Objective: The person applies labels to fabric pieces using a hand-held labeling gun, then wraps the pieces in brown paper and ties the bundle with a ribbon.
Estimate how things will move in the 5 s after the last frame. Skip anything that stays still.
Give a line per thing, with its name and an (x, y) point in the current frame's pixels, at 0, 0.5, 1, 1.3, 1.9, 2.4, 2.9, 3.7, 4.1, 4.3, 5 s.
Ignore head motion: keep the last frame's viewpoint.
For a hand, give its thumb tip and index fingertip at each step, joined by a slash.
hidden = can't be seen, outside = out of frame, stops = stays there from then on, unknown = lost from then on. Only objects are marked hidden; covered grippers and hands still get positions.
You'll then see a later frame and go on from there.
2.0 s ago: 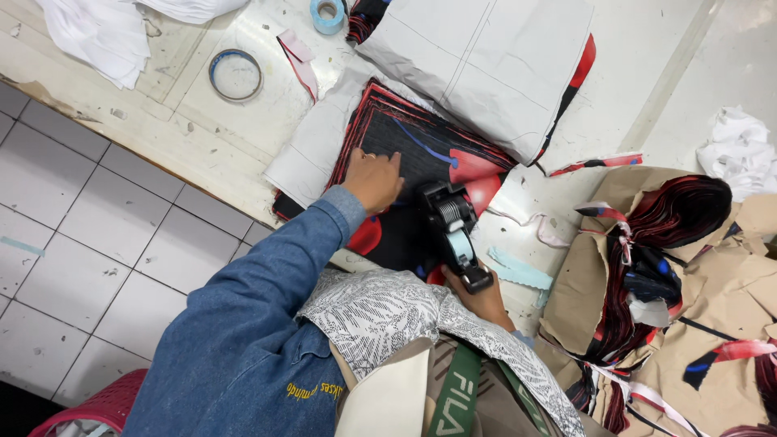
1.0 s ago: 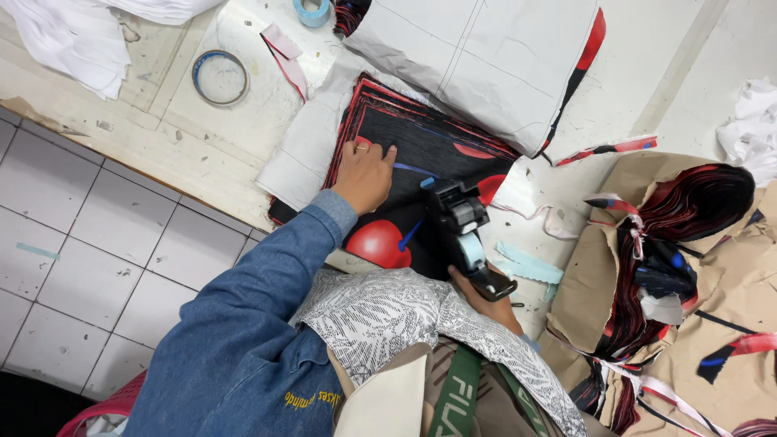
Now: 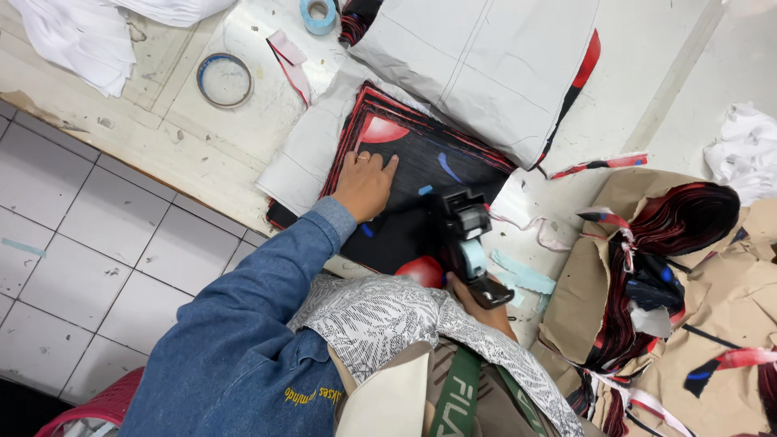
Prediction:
black labeling gun: (469, 245) (452, 236) (469, 241) (462, 240) (510, 226) (507, 230) (473, 231) (476, 229) (494, 223) (491, 231) (453, 235)
left hand: (387, 187)/(398, 162) (385, 185)/(392, 161) (389, 196)/(395, 170) (399, 199)/(401, 169) (410, 208)/(412, 194) (419, 208)/(418, 189) (404, 197)/(406, 171) (400, 190)/(400, 169) (415, 199)/(414, 179) (402, 202)/(404, 176) (393, 188)/(392, 155)
right hand: (449, 278)/(458, 285) (445, 280)/(456, 281) (448, 277)/(458, 283) (442, 278)/(454, 279) (467, 261)/(469, 277) (465, 260)/(471, 273) (445, 267)/(458, 272) (448, 261)/(464, 270) (455, 263)/(461, 274) (456, 269)/(461, 280) (434, 278)/(447, 281)

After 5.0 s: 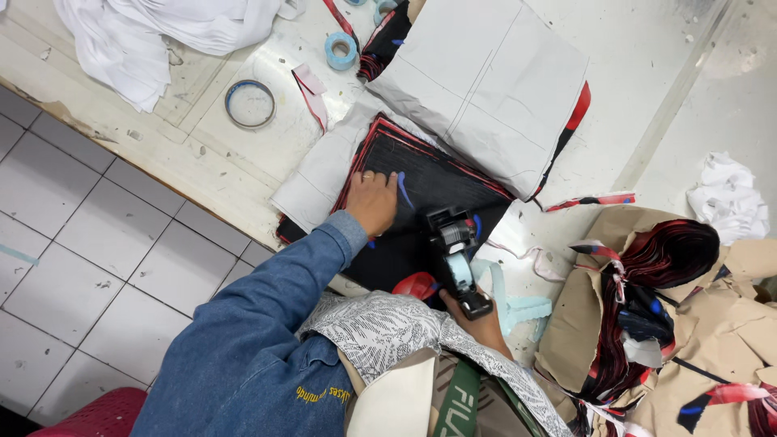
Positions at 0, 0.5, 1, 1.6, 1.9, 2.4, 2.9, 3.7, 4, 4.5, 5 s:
black labeling gun: (455, 259) (471, 260) (510, 252) (456, 257) (485, 253) (454, 261) (488, 256) (494, 250) (456, 262) (489, 255) (507, 249)
left hand: (401, 211)/(401, 181) (400, 208)/(402, 189) (422, 228)/(423, 216) (404, 211)/(405, 183) (411, 218)/(416, 197) (396, 207)/(395, 180) (398, 211)/(404, 195) (406, 221)/(408, 213) (387, 209)/(394, 182) (399, 224)/(404, 204) (418, 233)/(421, 223)
right hand: (436, 299)/(448, 304) (447, 293)/(456, 305) (471, 285)/(470, 297) (437, 295)/(446, 300) (449, 284)/(454, 297) (437, 297)/(448, 303) (453, 292)/(457, 306) (458, 289)/(460, 301) (439, 297)/(454, 301) (460, 292)/(466, 289) (463, 279)/(464, 296)

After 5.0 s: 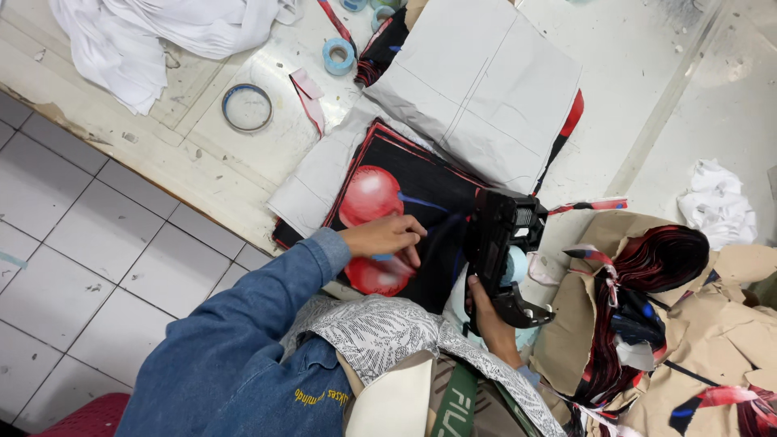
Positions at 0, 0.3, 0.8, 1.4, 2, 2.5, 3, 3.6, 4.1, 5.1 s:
black labeling gun: (505, 255) (488, 254) (510, 256) (460, 270) (515, 256) (492, 252) (460, 259) (502, 253) (510, 248) (461, 262)
left hand: (417, 239)/(419, 229) (405, 235)/(404, 218) (422, 251)/(425, 240) (391, 221)/(395, 200) (416, 257)/(423, 240) (407, 229)/(411, 210) (393, 217)/(396, 187) (402, 235)/(408, 226) (414, 235)/(415, 229) (383, 210)/(385, 191)
right hand: (461, 285)/(462, 302) (453, 293)/(459, 303) (464, 285)/(465, 302) (445, 302)/(454, 308) (471, 281)/(470, 298) (460, 283)/(464, 297) (440, 295)/(452, 308) (469, 287)/(468, 302) (464, 276)/(466, 295) (443, 295)/(454, 305)

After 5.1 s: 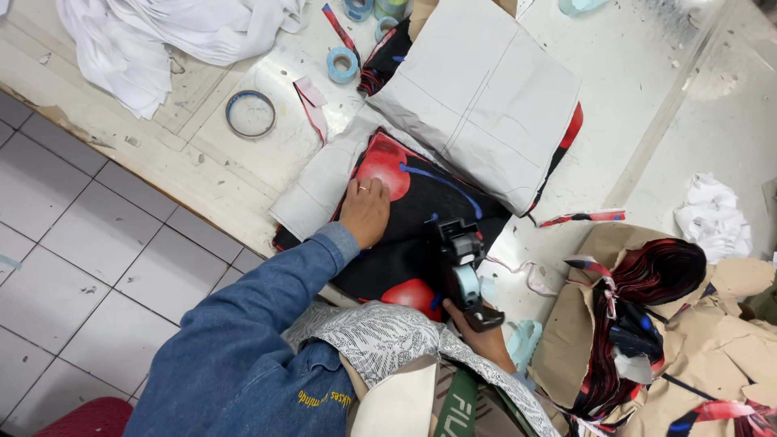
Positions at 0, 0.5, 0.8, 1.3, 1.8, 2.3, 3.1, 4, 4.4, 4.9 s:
black labeling gun: (463, 271) (495, 257) (459, 267) (484, 258) (512, 254) (500, 255) (515, 251) (518, 248) (512, 251) (508, 251)
left hand: (385, 217)/(388, 197) (394, 228)/(397, 220) (380, 205)/(387, 187) (395, 220)/(397, 217) (409, 232)/(413, 230) (407, 228)/(408, 216) (414, 236)/(419, 232) (418, 236)/(419, 231) (410, 236)/(413, 230) (415, 234)/(411, 229)
right hand: (444, 303)/(455, 313) (467, 294)/(463, 309) (446, 304)/(451, 310) (459, 295)/(461, 300) (476, 288)/(472, 309) (470, 291)/(464, 302) (481, 286)/(476, 304) (480, 284)/(475, 299) (478, 287)/(476, 308) (472, 284)/(472, 291)

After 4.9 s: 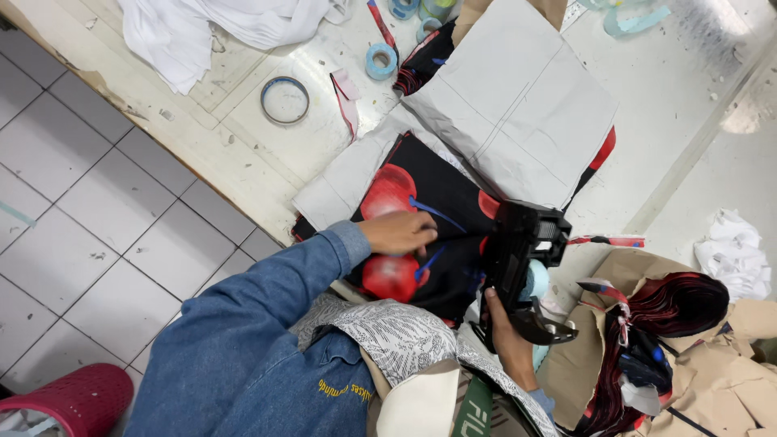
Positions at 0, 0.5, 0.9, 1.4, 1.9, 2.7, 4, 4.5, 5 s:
black labeling gun: (528, 267) (516, 267) (532, 265) (525, 271) (495, 264) (534, 264) (516, 294) (473, 276) (465, 269)
left hand: (435, 239)/(429, 234) (431, 229)/(431, 220) (429, 245)/(437, 239) (432, 244)/(434, 241) (426, 229)/(422, 219) (428, 253)/(442, 248) (418, 236)/(425, 228) (398, 205)/(405, 192) (397, 207)/(407, 183)
right hand: (489, 296)/(487, 302) (482, 299)/(482, 310) (493, 296)/(487, 309) (487, 299)/(486, 308) (467, 302)/(480, 297) (495, 297)/(491, 313) (494, 328)/(491, 336) (462, 316)/(463, 337) (455, 315)/(465, 315)

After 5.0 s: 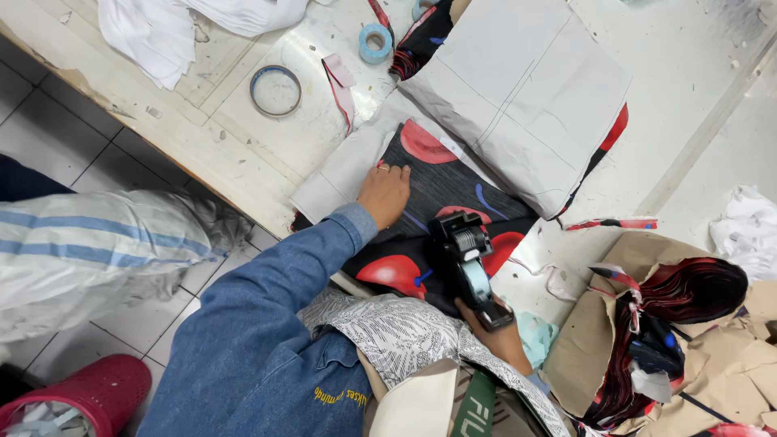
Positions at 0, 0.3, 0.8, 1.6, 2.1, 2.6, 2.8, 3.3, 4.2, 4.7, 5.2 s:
black labeling gun: (470, 267) (552, 276) (489, 299) (503, 271) (553, 337) (560, 334) stops
stack of black cherry-print fabric pieces: (425, 218) (432, 214) (429, 215) (436, 218) (447, 222) (440, 232) (439, 231) (439, 230) (456, 322) stops
white pattern paper sheet: (336, 176) (336, 176) (336, 176) (336, 176) (336, 176) (336, 176) (336, 176) (336, 176) (414, 197) (426, 208) (426, 208)
small white paper tags: (452, 146) (452, 146) (452, 146) (452, 146) (452, 146) (452, 146) (452, 146) (452, 146) (452, 146) (467, 277) (501, 309)
left hand: (398, 199)/(408, 173) (430, 253)/(438, 239) (400, 199)/(406, 178) (408, 205)/(410, 182) (407, 211)/(421, 178) (426, 320)/(446, 307) (427, 327)/(445, 314) (427, 277)/(438, 261) (408, 292)/(438, 270) (455, 290)/(475, 244) (505, 314)/(510, 260)
right hand: (462, 309)/(472, 308) (515, 308)/(511, 320) (459, 335)/(465, 321) (482, 300)/(489, 304) (519, 361)/(528, 364) (569, 344)/(608, 339) (494, 275)/(498, 263) (455, 267)/(456, 265) (506, 256)/(511, 247) (472, 298)/(480, 292) (505, 308)/(510, 294)

